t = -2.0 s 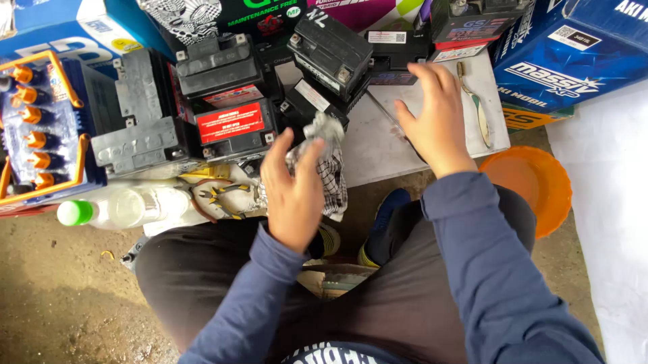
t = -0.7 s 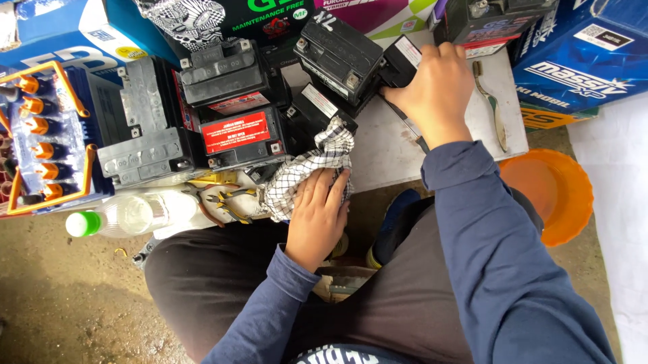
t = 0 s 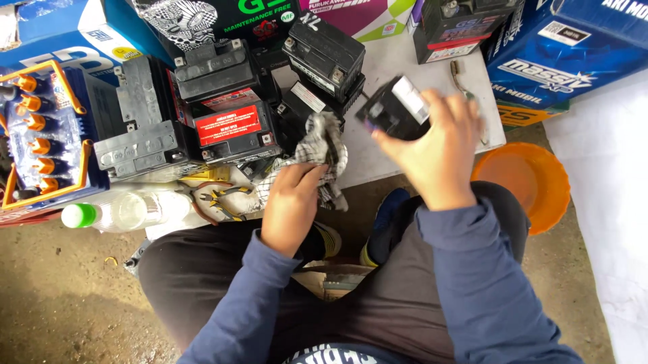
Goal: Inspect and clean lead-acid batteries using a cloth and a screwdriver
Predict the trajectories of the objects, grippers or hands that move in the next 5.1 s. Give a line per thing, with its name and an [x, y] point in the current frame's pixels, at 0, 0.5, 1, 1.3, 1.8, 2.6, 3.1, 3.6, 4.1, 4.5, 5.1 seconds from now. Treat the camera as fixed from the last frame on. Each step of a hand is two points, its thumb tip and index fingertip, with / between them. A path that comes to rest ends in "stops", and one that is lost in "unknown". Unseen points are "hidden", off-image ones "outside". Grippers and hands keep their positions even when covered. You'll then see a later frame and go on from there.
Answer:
black-and-white checkered cloth: [312, 162] [204, 104] [205, 132] stops
small black battery with white QR label: [397, 111] [355, 148] [306, 195] [292, 203] [302, 195] [322, 224] [319, 203] [303, 194] [304, 197] [299, 199] [295, 197]
screwdriver with black and orange handle: [362, 93] [362, 93] [362, 93] [362, 93] [362, 93] [362, 93] [362, 93] [391, 142] [380, 211] [350, 266] [333, 300]
black plastic battery cover strip: hidden [354, 147] [308, 195] [294, 201] [305, 194] [314, 198] [320, 201] [304, 193] [305, 196] [301, 196] [298, 195]
left hand: [314, 186]/[325, 165] [246, 123]/[222, 88] [288, 221]/[271, 186] [298, 226]/[271, 169] [304, 223]/[258, 158] [299, 229]/[298, 230] [323, 232]/[286, 191] [310, 223]/[271, 181] [304, 229]/[272, 173] [301, 226]/[271, 179] [299, 224]/[276, 177]
right hand: [379, 131]/[422, 99] [345, 173]/[368, 124] [320, 218]/[310, 168] [303, 222]/[289, 174] [346, 217]/[346, 140] [374, 207]/[342, 197] [370, 202]/[399, 134] [406, 159]/[414, 147] [418, 220]/[419, 197] [407, 267]/[410, 242] [406, 285]/[403, 262]

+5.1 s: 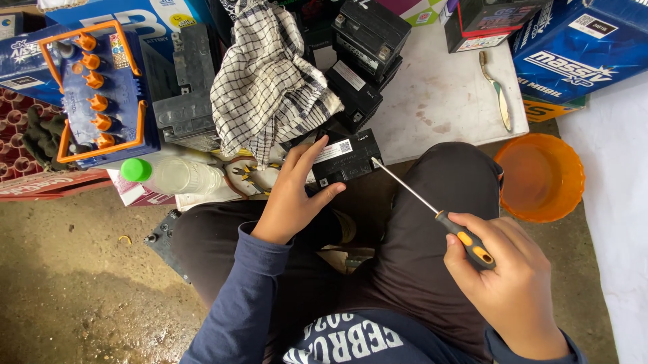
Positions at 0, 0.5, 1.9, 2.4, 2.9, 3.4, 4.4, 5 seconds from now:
screwdriver with black and orange handle: [435, 212] [439, 213] [419, 211] [422, 209] [423, 199] [450, 174] [503, 93] [470, 101]
black plastic battery cover strip: [345, 159] [347, 158] [348, 159] [348, 156] [348, 153] [347, 137] [450, 105] [416, 110]
left hand: [342, 188]/[325, 139] [342, 189]/[325, 139] [342, 189]/[327, 136] [336, 180]/[333, 145] [335, 174]/[338, 153] [325, 155]/[322, 149] [348, 178]/[322, 133] [349, 187]/[321, 136]
right hand: [455, 241]/[455, 218] [456, 242]/[461, 222] [432, 238]/[437, 217] [443, 231]/[435, 217] [453, 222]/[438, 209] [452, 205]/[450, 182] [479, 103]/[481, 113] [464, 103]/[459, 113]

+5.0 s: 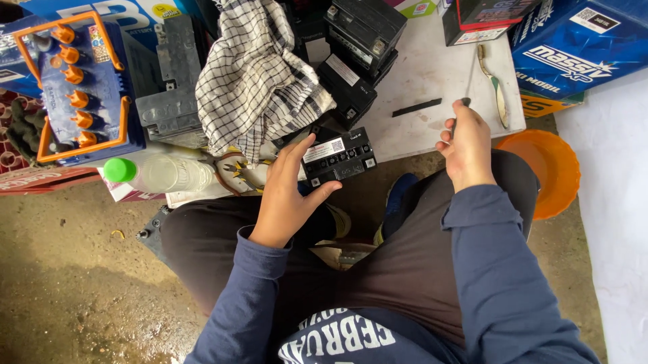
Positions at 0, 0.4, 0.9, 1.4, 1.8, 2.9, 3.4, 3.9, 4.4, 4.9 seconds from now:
screwdriver with black and orange handle: [467, 96] [450, 160] [385, 205] [363, 209] [347, 209] [347, 204] [338, 215] [352, 200] [344, 210] [345, 204]
left hand: [341, 186]/[312, 132] [340, 190]/[304, 136] [338, 189]/[292, 136] [336, 190]/[301, 141] stops
right hand: [460, 99]/[455, 109] [451, 197]/[469, 179] [404, 227]/[413, 208] [369, 228]/[382, 210] [349, 230]/[362, 212] [351, 211]/[364, 203] [336, 225]/[347, 218] [356, 200]/[369, 196] [346, 217]/[357, 209] [345, 203]/[359, 199]

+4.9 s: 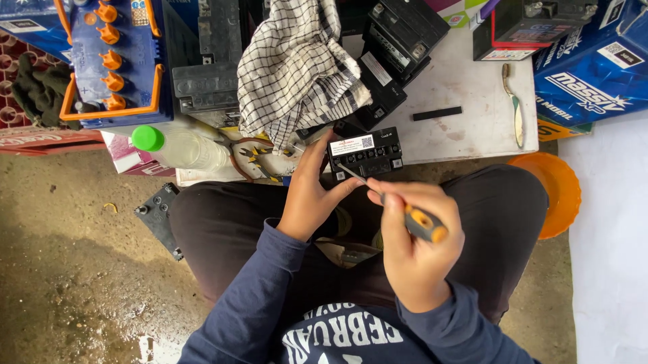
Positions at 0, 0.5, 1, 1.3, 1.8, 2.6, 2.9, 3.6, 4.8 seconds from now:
screwdriver with black and orange handle: [385, 197] [390, 213] [404, 200] [410, 193] [414, 182] [431, 184] [441, 183] [404, 197] [423, 141]
left hand: [358, 183]/[330, 132] [350, 183]/[336, 144] [334, 174]/[337, 155] [334, 171]/[335, 157] [335, 163]/[339, 153] [340, 161]/[345, 152] [346, 164]/[351, 144] [373, 178]/[378, 140] [352, 172]/[345, 130]
right hand: [384, 196]/[401, 193] [400, 224]/[418, 220] [419, 207]/[437, 202] [435, 198]/[444, 191] [454, 178]/[454, 182] [479, 181]/[477, 185] [494, 181]/[492, 184] [389, 184]/[381, 172] [404, 141]/[399, 127]

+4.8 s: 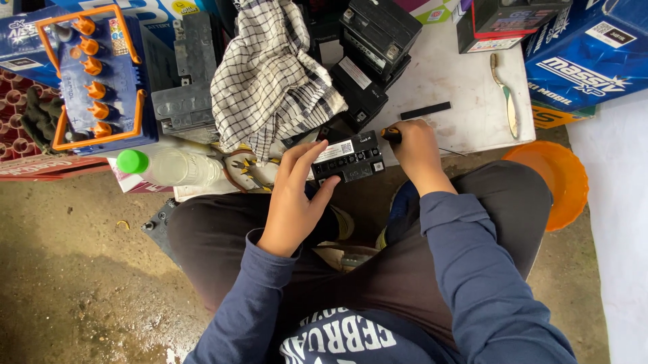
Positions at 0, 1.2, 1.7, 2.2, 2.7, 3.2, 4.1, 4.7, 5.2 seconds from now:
screwdriver with black and orange handle: [415, 142] [409, 199] [381, 197] [372, 181] [385, 179] [392, 201] [402, 204] [435, 215] [385, 211]
left hand: [337, 179]/[326, 139] [338, 182]/[324, 145] [342, 179]/[325, 142] [342, 178]/[325, 142] [339, 182]/[324, 147] [338, 182]/[334, 158] [335, 174]/[331, 162] [352, 186]/[356, 176] [351, 199]/[360, 188]
right hand: [396, 143]/[389, 129] [429, 216]/[461, 197] [382, 208]/[406, 197] [371, 185]/[394, 181] [394, 175]/[422, 170] [403, 207]/[429, 205] [420, 213]/[447, 208] [413, 187]/[410, 188] [364, 191]/[355, 189]

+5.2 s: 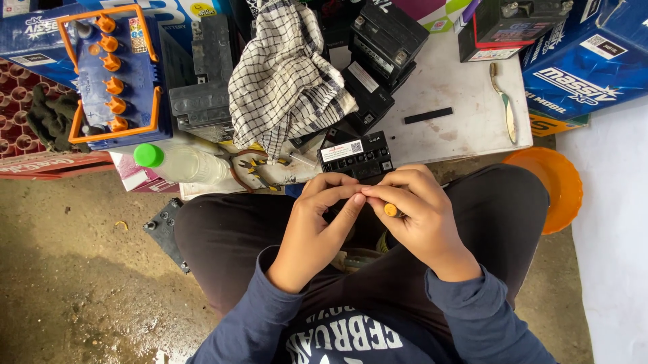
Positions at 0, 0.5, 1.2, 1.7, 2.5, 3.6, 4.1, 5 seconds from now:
screwdriver with black and orange handle: [393, 209] [438, 132] [438, 152] [434, 157] [443, 152] [420, 177] [425, 180] [435, 177]
left hand: [361, 197]/[368, 187] [351, 182]/[335, 151] [345, 180]/[329, 143] [344, 181]/[327, 143] [346, 181]/[328, 143] [346, 185]/[329, 147] [348, 184]/[340, 153] [347, 180]/[353, 159]
right hand: [372, 190]/[365, 188] [421, 123]/[420, 116] [407, 142]/[404, 130] [405, 146]/[404, 133] [406, 138]/[406, 123] [447, 196]/[487, 158] [458, 196]/[487, 170] [480, 190]/[506, 166]

